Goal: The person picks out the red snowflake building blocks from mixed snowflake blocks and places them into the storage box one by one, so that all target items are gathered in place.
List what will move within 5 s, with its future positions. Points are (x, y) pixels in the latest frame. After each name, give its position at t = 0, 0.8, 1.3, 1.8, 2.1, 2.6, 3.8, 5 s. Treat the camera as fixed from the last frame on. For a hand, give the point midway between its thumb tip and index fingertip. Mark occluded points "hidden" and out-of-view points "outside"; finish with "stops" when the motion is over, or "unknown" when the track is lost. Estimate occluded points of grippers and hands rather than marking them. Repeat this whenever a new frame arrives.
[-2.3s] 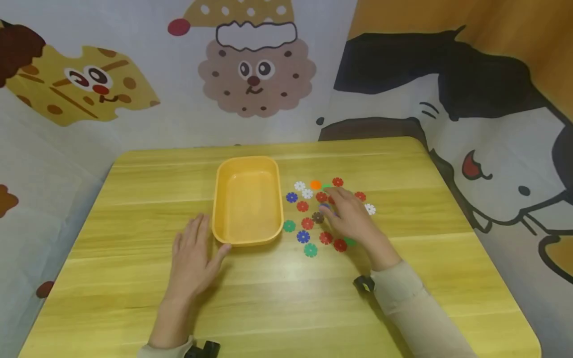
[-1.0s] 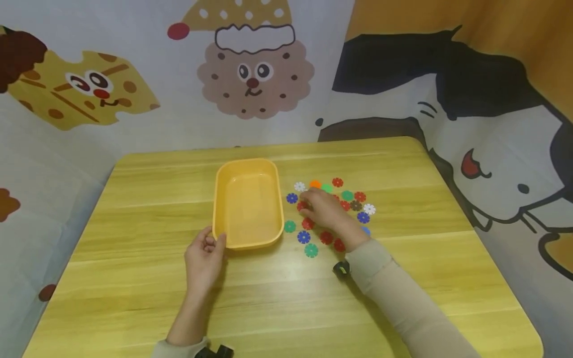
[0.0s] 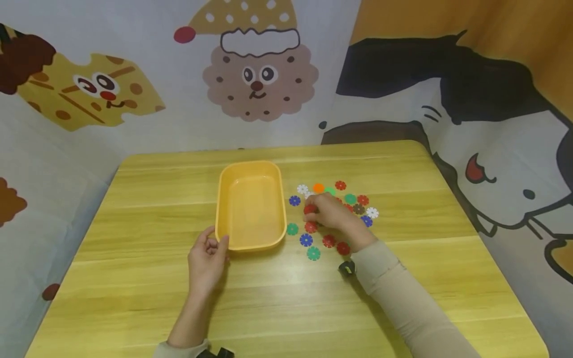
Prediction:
red snowflake block: (310, 210) (294, 192) (283, 191) (266, 190) (261, 187) (251, 185) (241, 195) (241, 197)
right hand: (305, 215) (290, 195) (278, 192) (262, 193) (257, 190) (246, 189) (245, 192) (289, 192)

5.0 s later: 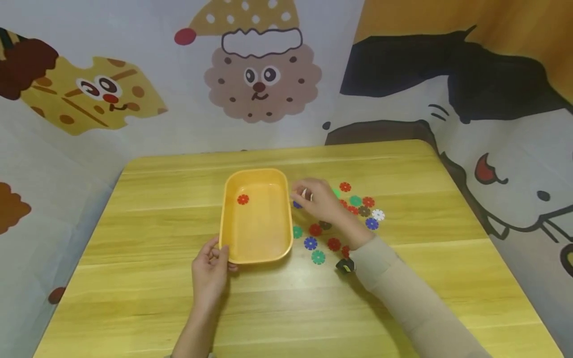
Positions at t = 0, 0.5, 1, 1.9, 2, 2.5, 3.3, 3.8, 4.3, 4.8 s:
red snowflake block: (315, 230) (315, 230) (315, 230) (311, 228) (311, 228) (311, 221) (309, 204) (303, 194) (288, 190) (271, 192)
right hand: (292, 194) (305, 207) (314, 229) (313, 230) (312, 230) (310, 226) (306, 207) (301, 195) (287, 193) (271, 194)

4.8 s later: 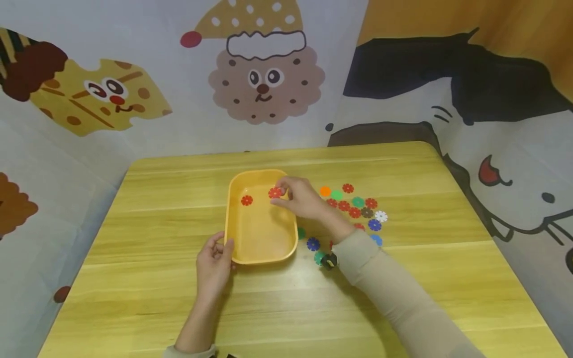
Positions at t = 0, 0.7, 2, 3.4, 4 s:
red snowflake block: (275, 193) (257, 195) (246, 210) stops
right hand: (274, 195) (255, 197) (248, 208) (287, 199) (303, 207)

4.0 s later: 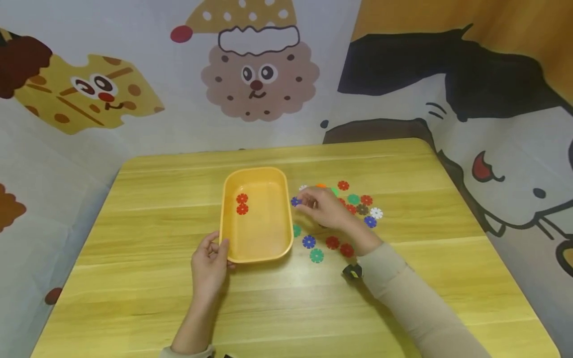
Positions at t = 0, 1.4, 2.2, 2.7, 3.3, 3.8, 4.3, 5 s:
red snowflake block: (332, 243) (332, 243) (330, 239) (327, 233) (306, 209) (283, 206) (272, 205) (254, 205)
right hand: (298, 205) (329, 245) (329, 244) (325, 239) (304, 213) (281, 210) (270, 209) (251, 209)

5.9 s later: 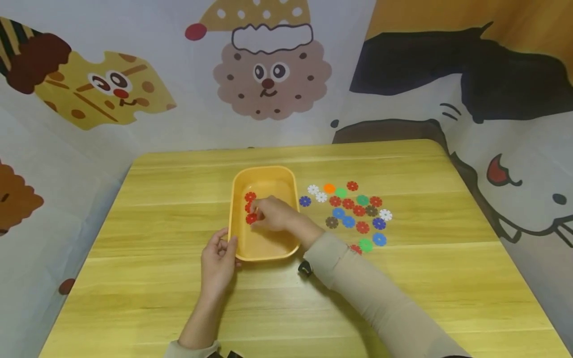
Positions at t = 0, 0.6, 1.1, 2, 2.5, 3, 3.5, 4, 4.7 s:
red snowflake block: (355, 249) (355, 249) (355, 249) (355, 249) (355, 249) (355, 249) (354, 250) (352, 247) (346, 241)
right hand: (252, 222) (251, 216) (273, 208) (310, 215) (325, 223) (340, 238) (348, 250) (352, 252) (344, 246)

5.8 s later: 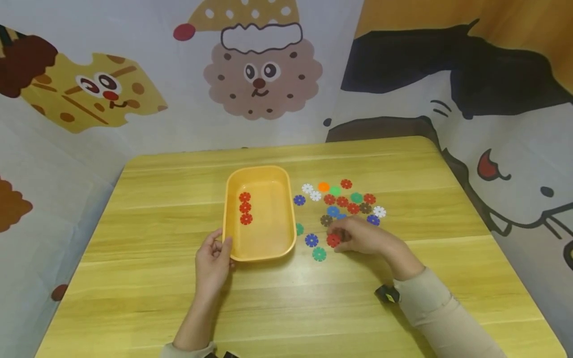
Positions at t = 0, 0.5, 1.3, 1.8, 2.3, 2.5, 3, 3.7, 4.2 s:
red snowflake block: (333, 240) (330, 228) (293, 211) (265, 212) (253, 216) (250, 223) (246, 228) stops
right hand: (333, 246) (329, 235) (292, 215) (265, 216) (251, 221) (250, 229) (246, 232) (247, 224) (282, 194)

